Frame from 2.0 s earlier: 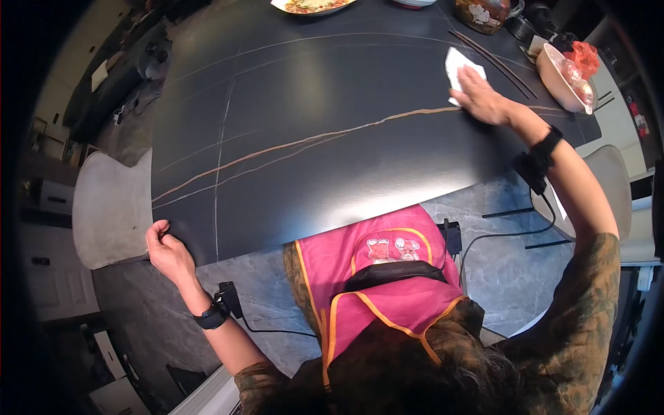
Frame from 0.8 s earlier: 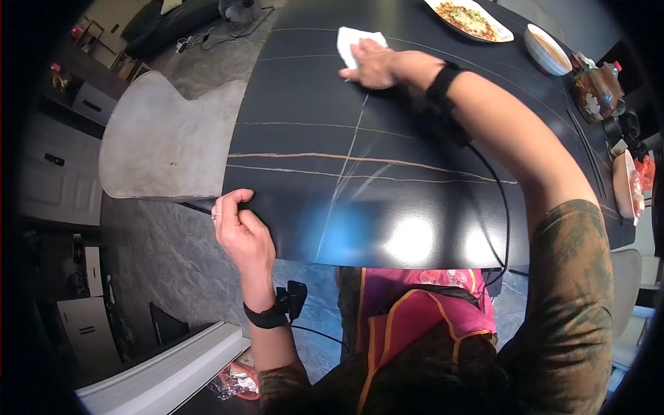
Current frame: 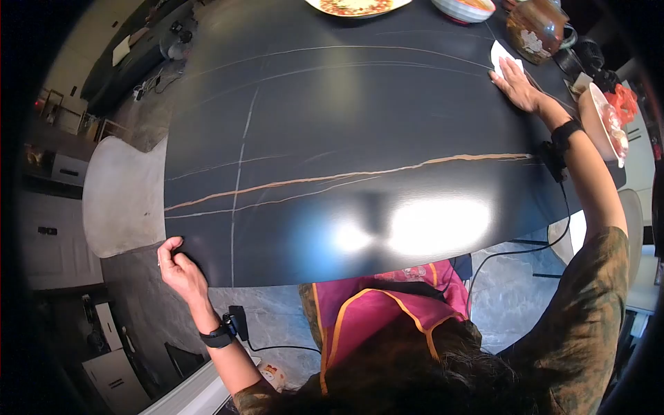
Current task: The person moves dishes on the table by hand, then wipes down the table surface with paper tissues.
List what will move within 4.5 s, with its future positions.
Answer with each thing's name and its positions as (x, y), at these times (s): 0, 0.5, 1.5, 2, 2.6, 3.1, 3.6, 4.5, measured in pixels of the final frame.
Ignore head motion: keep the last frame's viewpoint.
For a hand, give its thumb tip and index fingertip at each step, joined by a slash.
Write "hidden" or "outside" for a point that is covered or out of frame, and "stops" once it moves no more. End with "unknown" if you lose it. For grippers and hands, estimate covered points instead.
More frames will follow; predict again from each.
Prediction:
white paper tissue: (504, 59) (556, 88) (421, 93) (254, 237) (539, 175) (569, 148) (583, 142) (243, 254)
pair of dark chopsticks: (542, 90) (557, 108) (586, 146) stops
right hand: (491, 76)/(502, 59) (544, 96)/(554, 86) (415, 143)/(423, 93) (285, 298)/(251, 239) (524, 214)/(536, 171) (559, 171)/(566, 146) (571, 155)/(579, 137) (253, 313)/(238, 253)

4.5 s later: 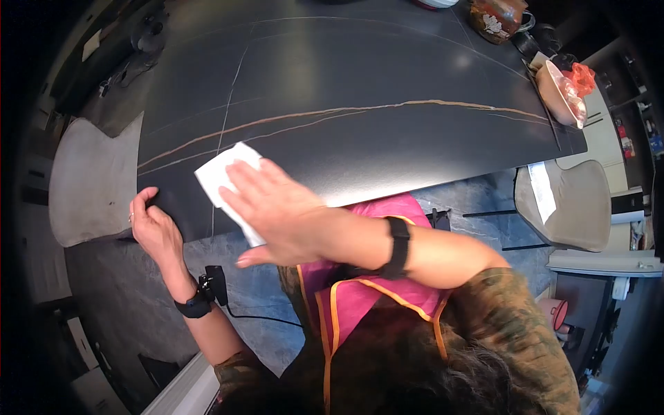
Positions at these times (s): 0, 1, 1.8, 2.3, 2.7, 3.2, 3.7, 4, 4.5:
white paper tissue: (232, 185) (295, 154) (519, 111) (302, 75) (190, 165) (277, 66) (493, 66) (417, 23) (259, 24)
right hand: (240, 259)/(226, 185) (275, 220)/(283, 159) (509, 115)/(506, 102) (279, 132)/(297, 77) (183, 211)/(183, 166) (277, 94)/(284, 58) (476, 69)/(488, 64) (392, 33)/(420, 28) (239, 49)/(264, 19)

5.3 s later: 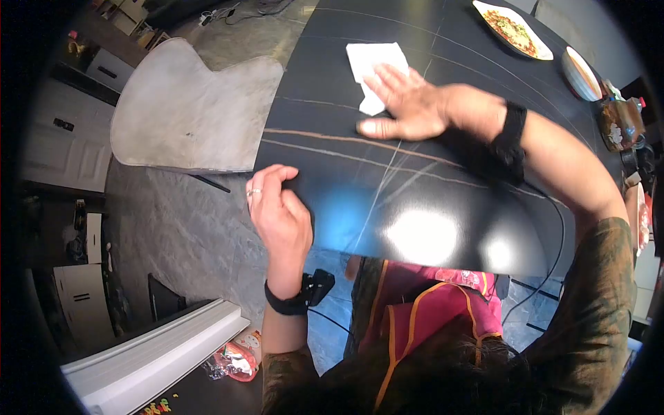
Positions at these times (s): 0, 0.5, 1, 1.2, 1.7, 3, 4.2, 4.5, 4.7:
white paper tissue: (377, 72) (352, 217) (367, 26) (370, 14) (273, 117) (502, 222) (608, 241) (559, 223) (450, 207)
left hand: (283, 190)/(291, 174) (278, 194)/(281, 172) (271, 192)/(282, 168) (272, 190)/(282, 166) (242, 226)/(221, 213) (274, 180)/(261, 158) (267, 156)/(251, 165) (266, 159)/(251, 168) (265, 161)/(254, 171)
right hand: (363, 133)/(371, 75) (372, 287)/(346, 209) (346, 50)/(367, 20) (350, 33)/(368, 10) (268, 172)/(272, 111) (467, 268)/(505, 214) (597, 239)/(611, 235) (530, 264)/(555, 210) (422, 279)/(436, 202)

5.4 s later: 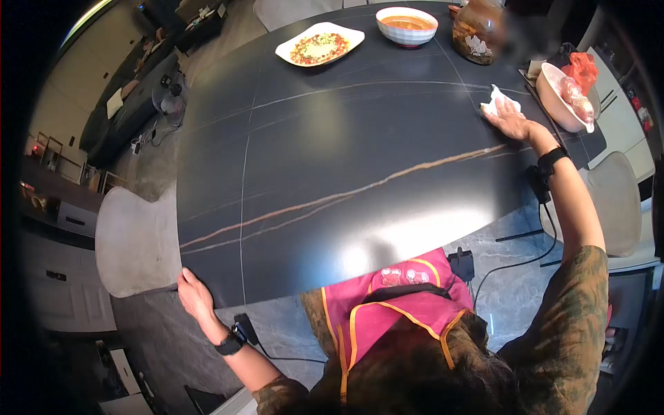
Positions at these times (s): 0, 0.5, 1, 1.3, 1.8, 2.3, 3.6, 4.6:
white paper tissue: (500, 104) (448, 65) (345, 68) (330, 69) (305, 71) (292, 205) hidden (280, 149)
right hand: (481, 115)/(496, 96) (427, 80)/(447, 63) (324, 93)/(341, 64) unknown

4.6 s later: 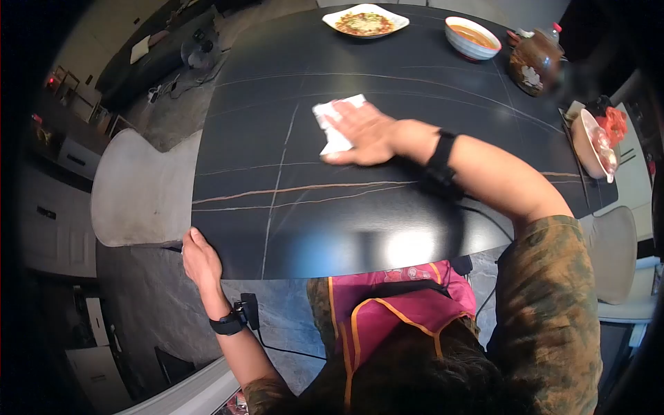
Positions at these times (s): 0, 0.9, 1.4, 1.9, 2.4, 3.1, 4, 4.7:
white paper tissue: (339, 120) (510, 129) (330, 220) (341, 225) (333, 227) (332, 219) (232, 160) (231, 196)
left hand: (193, 228)/(191, 231) (193, 227)/(191, 231) (193, 228)/(191, 230) (194, 228)/(190, 230) (310, 247)/(310, 219) (331, 252)/(336, 223) (237, 173)/(241, 159) (231, 211)/(235, 194)
right hand: (330, 159)/(330, 115) (491, 144)/(506, 115) (321, 272)/(306, 207) (415, 284)/(407, 226) (384, 271)/(376, 239) (519, 200)/(519, 183) (516, 201)/(514, 186) (588, 166)/(586, 147)

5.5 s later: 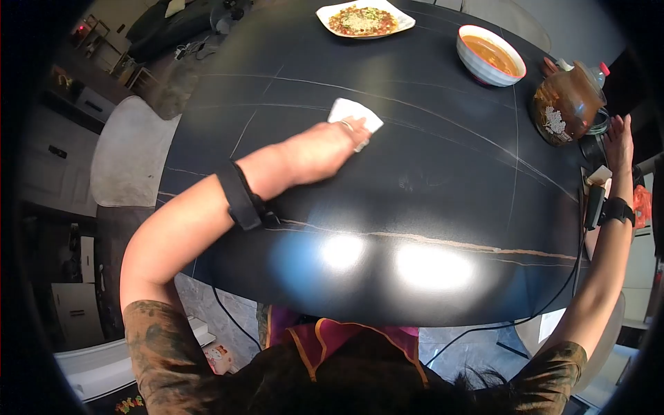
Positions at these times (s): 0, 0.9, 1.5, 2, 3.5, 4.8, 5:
white paper tissue: (355, 120) (422, 175) (335, 156) (177, 167) (494, 142) (203, 148) (308, 123)
glass pitcher of tea: (566, 105) (578, 131) (583, 187) (563, 200) (579, 155) (586, 157) (586, 157)
left hand: (338, 146)/(366, 132) (407, 207)/(428, 192) (315, 182)/(347, 164) (184, 171)/(188, 163) (491, 175)/(500, 157) (218, 157)/(216, 145) (299, 151)/(318, 128)
right hand: (630, 114)/(616, 115) (608, 132)/(601, 134) (625, 173)/(620, 180) (613, 163)/(609, 174) (623, 159)/(617, 161) (552, 287)/(572, 272) (551, 288)/(566, 276)

